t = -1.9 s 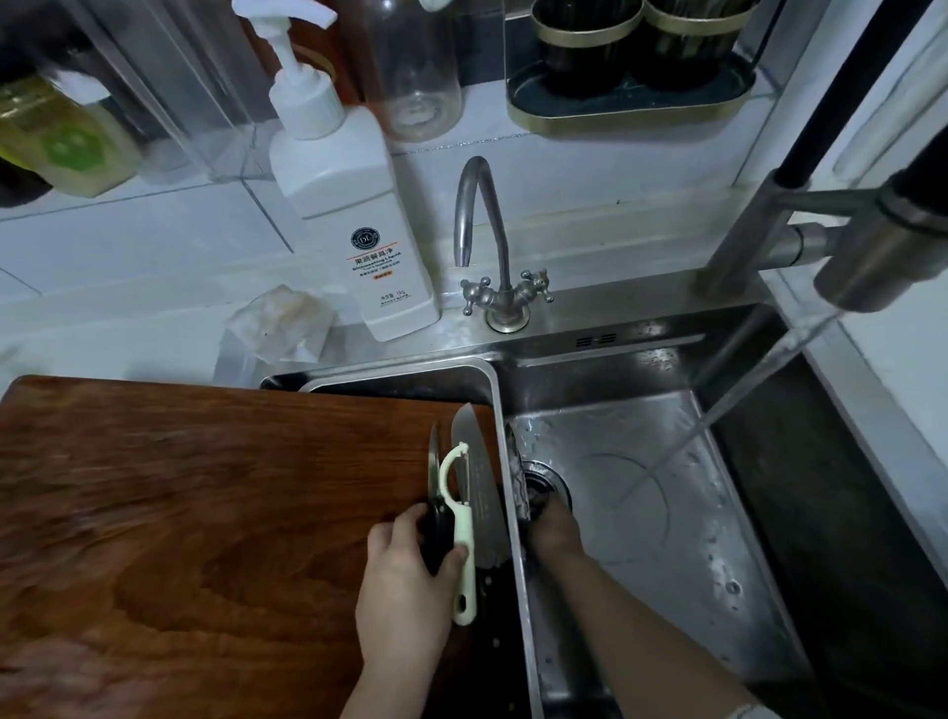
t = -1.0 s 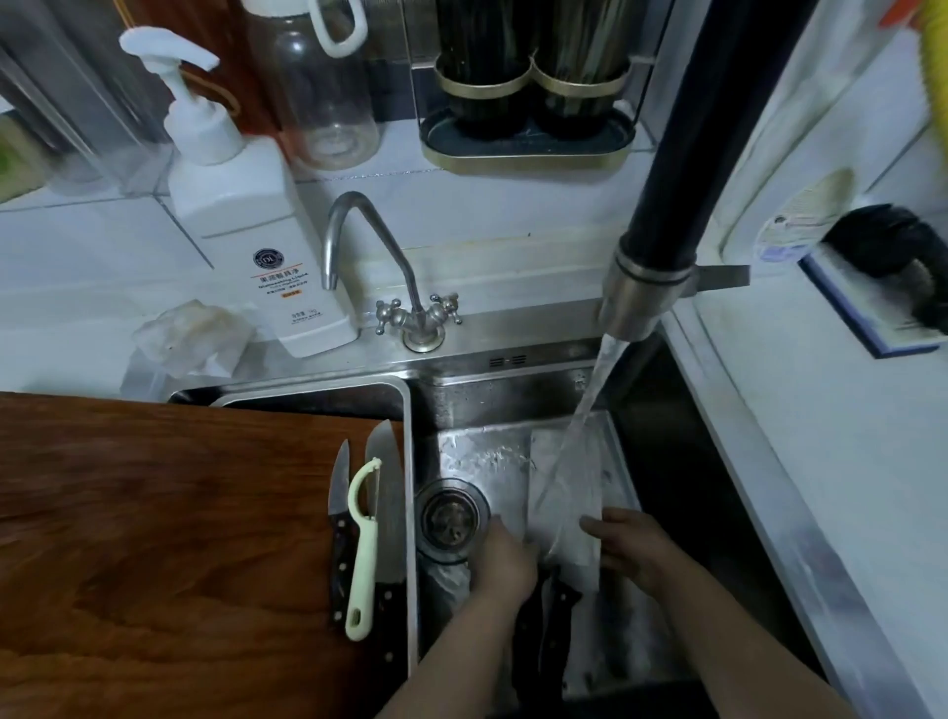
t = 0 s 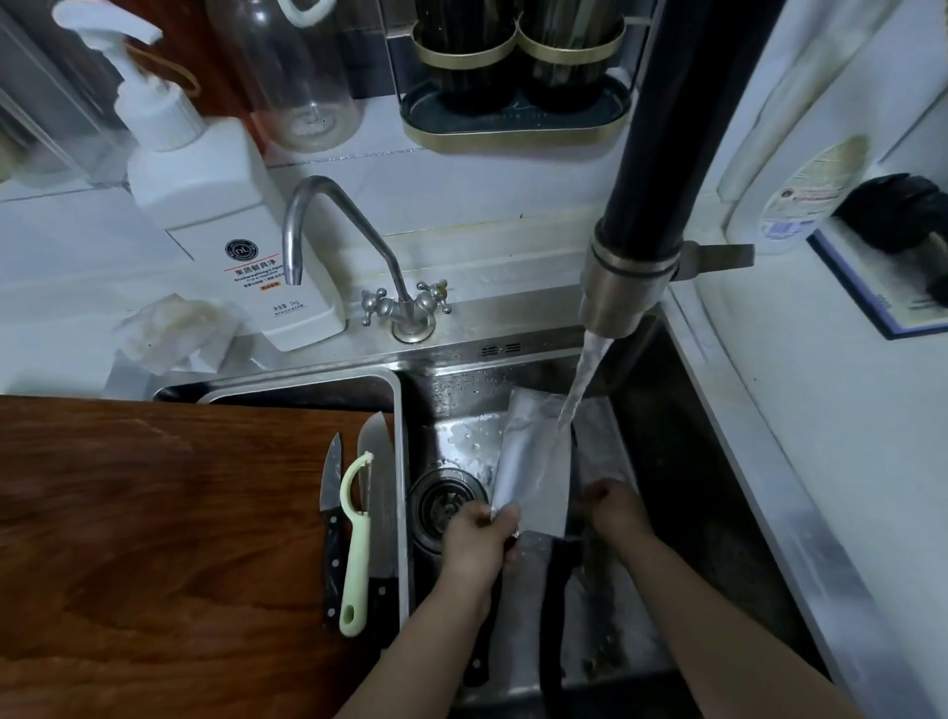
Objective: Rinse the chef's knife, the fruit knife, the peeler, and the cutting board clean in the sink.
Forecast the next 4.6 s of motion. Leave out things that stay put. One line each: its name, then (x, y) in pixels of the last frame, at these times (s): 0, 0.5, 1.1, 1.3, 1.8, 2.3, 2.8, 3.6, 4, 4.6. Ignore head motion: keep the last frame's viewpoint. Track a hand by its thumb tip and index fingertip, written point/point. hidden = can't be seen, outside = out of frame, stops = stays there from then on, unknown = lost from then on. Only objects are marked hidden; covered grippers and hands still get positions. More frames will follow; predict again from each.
cleaver with black handle: (529, 486) (530, 500) (553, 551) (565, 573) (613, 486) (617, 503) (558, 469) (465, 537) (312, 507) (282, 527)
pointed chef's knife with black handle: (560, 571) (560, 571) (560, 571) (560, 571) (560, 571) (560, 571) (560, 571) (560, 571) (561, 564) (520, 543)
left hand: (518, 510)/(506, 523) (502, 504)/(530, 532) (520, 515)/(547, 512) (558, 504)/(599, 485) (635, 498)/(504, 395) (605, 427)/(493, 345) (551, 519)/(541, 525) (417, 597)/(426, 546) (338, 584)/(304, 535) (321, 591)/(294, 577)
right hand: (574, 509)/(576, 497) (493, 484)/(489, 452) (505, 418)/(542, 359) (531, 451)/(521, 447) (595, 449)/(569, 453) (597, 439)/(571, 458) (546, 432)/(540, 423) (561, 569)/(564, 573) (541, 576)/(556, 571) (508, 540)/(509, 541)

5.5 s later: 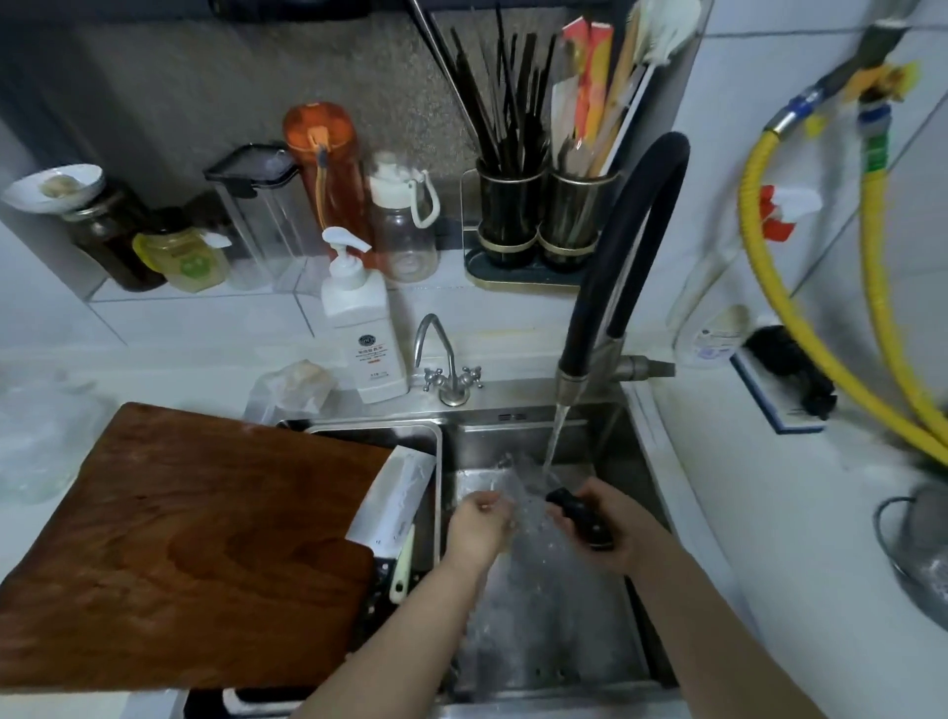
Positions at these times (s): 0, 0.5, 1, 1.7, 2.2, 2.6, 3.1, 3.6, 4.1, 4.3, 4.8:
pointed chef's knife with black handle: (545, 489) (567, 477) (573, 504) (559, 489) (547, 509) (502, 514) (477, 518) (376, 524) (379, 538) (384, 529) (393, 525)
left hand: (512, 502)/(505, 504) (553, 473)/(557, 473) (464, 415)/(482, 427) (564, 511)/(560, 506) (539, 517)/(540, 523) (491, 523)/(491, 532) (460, 531)/(449, 539) (364, 546)/(367, 536) (362, 561)/(366, 546) (362, 563)/(363, 541) (472, 514)/(470, 488)
right hand: (567, 495)/(547, 503) (576, 496)/(558, 509) (593, 543)/(577, 527) (570, 530)/(563, 511) (535, 471)/(538, 452) (525, 440)/(530, 431) (547, 437)/(535, 451) (517, 505)/(509, 506) (493, 526)/(494, 523) (508, 522)/(507, 517) (601, 451)/(604, 450)

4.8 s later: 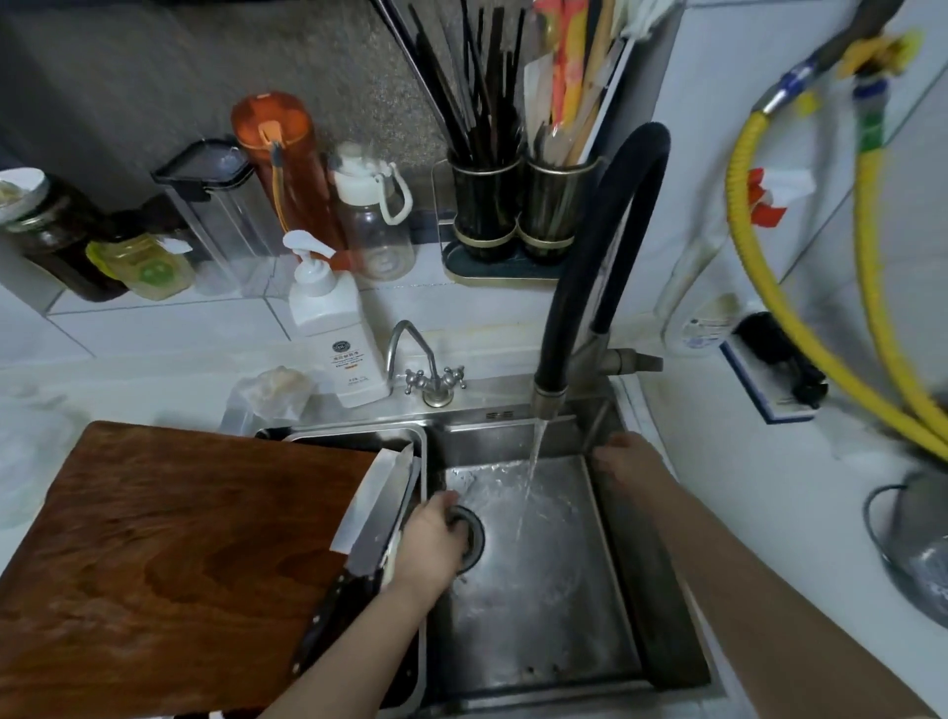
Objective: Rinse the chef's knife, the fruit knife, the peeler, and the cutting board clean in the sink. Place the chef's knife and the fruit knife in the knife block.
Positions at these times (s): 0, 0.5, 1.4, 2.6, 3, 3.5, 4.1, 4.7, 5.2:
cleaver with black handle: (360, 511) (360, 511) (360, 511) (241, 569) (278, 556) (233, 588) (21, 579) (134, 595) (151, 578)
pointed chef's knife with black handle: (370, 541) (370, 541) (370, 541) (270, 554) (256, 562) (208, 550) (95, 491) (150, 533) (81, 516)
left hand: (458, 521)/(455, 494) (492, 526)/(492, 503) (336, 607)/(333, 585) (263, 632)/(280, 631) (242, 654)/(253, 647) (181, 677)/(192, 641) (65, 604)/(79, 596) (138, 596)/(156, 639) (75, 596)/(96, 617)
right hand: (588, 451)/(591, 450) (637, 399)/(647, 369) (460, 562)/(447, 528) (290, 611)/(287, 605) (333, 624)/(358, 612) (313, 632)/(312, 622) (238, 576)/(227, 612) (290, 578)/(291, 621) (302, 579)/(309, 622)

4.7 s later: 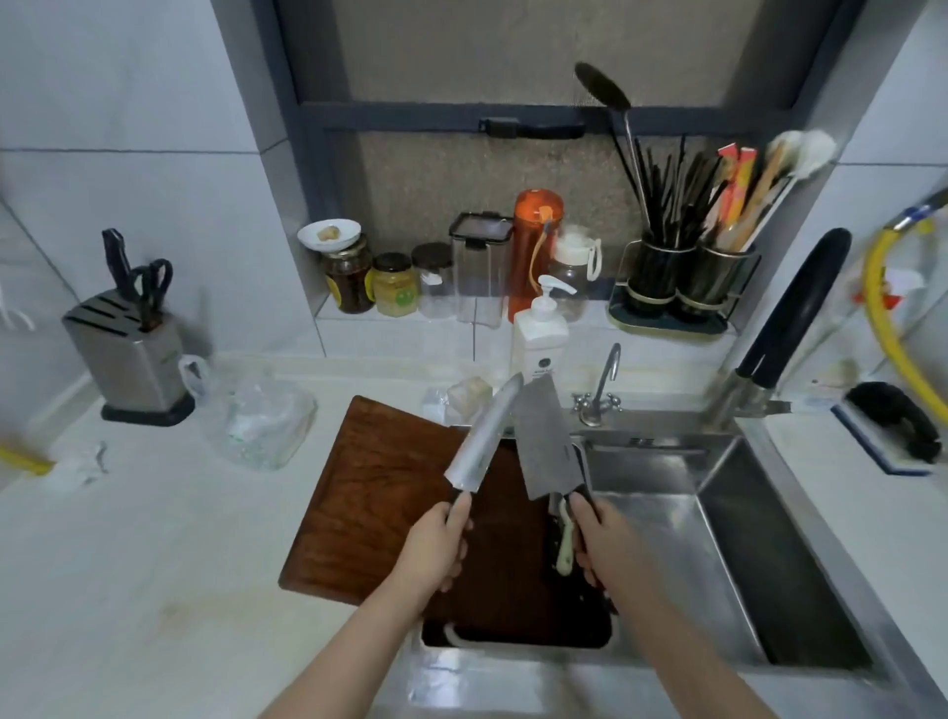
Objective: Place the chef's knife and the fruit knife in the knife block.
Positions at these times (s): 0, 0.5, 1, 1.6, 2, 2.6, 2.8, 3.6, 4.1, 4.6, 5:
cleaver with black handle: (550, 457) (578, 442) (585, 457) (560, 458) (556, 485) (571, 466) (577, 462) (558, 472) (525, 469) (357, 520) (157, 521)
pointed chef's knife with black handle: (477, 452) (461, 426) (459, 448) (448, 438) (445, 474) (454, 466) (446, 460) (438, 490) (393, 499) (192, 587) outside
left hand: (468, 493)/(471, 529) (458, 475)/(457, 497) (459, 495)/(461, 508) (443, 477)/(453, 504) (438, 513)/(446, 546) (430, 507)/(457, 524) (425, 496)/(449, 520) (427, 509)/(429, 549) (392, 541)/(402, 542) (178, 646)/(214, 621) outside
right hand: (573, 496)/(570, 529) (595, 491)/(593, 525) (605, 496)/(599, 528) (581, 496)/(582, 532) (574, 524)/(577, 555) (600, 504)/(582, 527) (598, 496)/(597, 533) (574, 504)/(585, 511) (539, 525)/(528, 511) (374, 554)/(357, 555) (158, 559)/(144, 563)

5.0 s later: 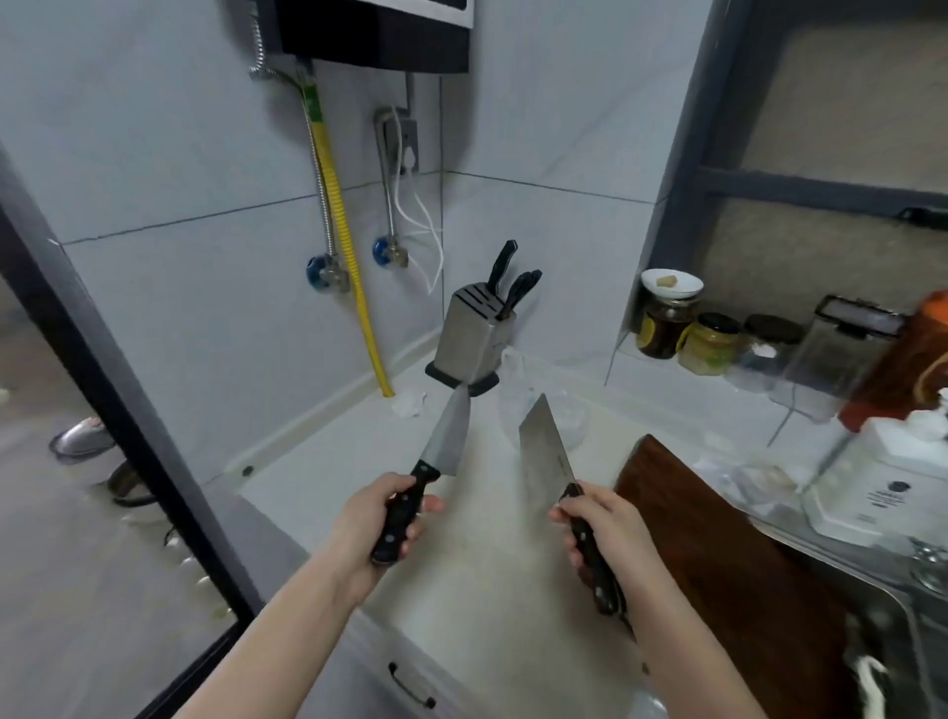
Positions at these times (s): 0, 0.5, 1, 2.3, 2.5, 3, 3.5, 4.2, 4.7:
cleaver with black handle: (554, 474) (512, 423) (518, 393) (505, 368) (506, 363) (489, 347) (476, 342) (455, 307) (450, 312)
pointed chef's knife with black handle: (441, 449) (422, 302) (446, 272) (491, 228) (499, 236) (490, 236) (489, 252) (482, 258) (482, 258)
left hand: (414, 480)/(433, 484) (399, 322)/(414, 333) (438, 277)/(444, 287) (503, 208)/(508, 208) (518, 210)/(513, 211) (508, 204)/(507, 205) (492, 255)/(483, 246) (457, 296)/(459, 299) (446, 301)/(455, 303)
right hand: (560, 505)/(552, 503) (513, 443)/(503, 429) (521, 416)/(512, 404) (499, 379)/(493, 378) (511, 384)/(493, 368) (491, 358)/(483, 348) (481, 357)/(462, 340) (436, 315)/(450, 304) (434, 303)/(432, 297)

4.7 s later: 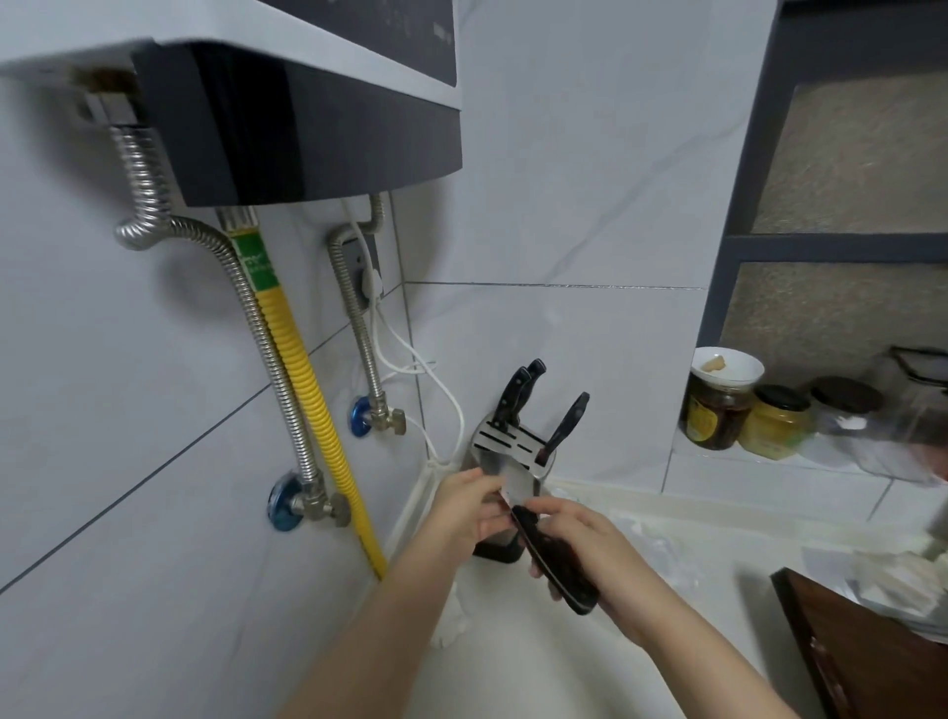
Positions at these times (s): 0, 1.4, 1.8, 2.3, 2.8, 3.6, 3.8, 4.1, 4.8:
cleaver with black handle: (518, 501) (522, 473) (519, 424) (523, 414) (505, 422) (493, 426) (493, 426) (493, 426) hidden
left hand: (507, 486)/(510, 477) (495, 455)/(504, 454) (490, 430)/(494, 423) (489, 415)/(496, 410) (482, 427)/(493, 424) (693, 656)/(682, 633) outside/(803, 701) outside outside
right hand: (535, 526)/(515, 507) (537, 489)/(525, 459) (517, 377)/(518, 373) (521, 344)/(518, 346) (501, 408)/(505, 416) (732, 671)/(724, 655) outside outside outside

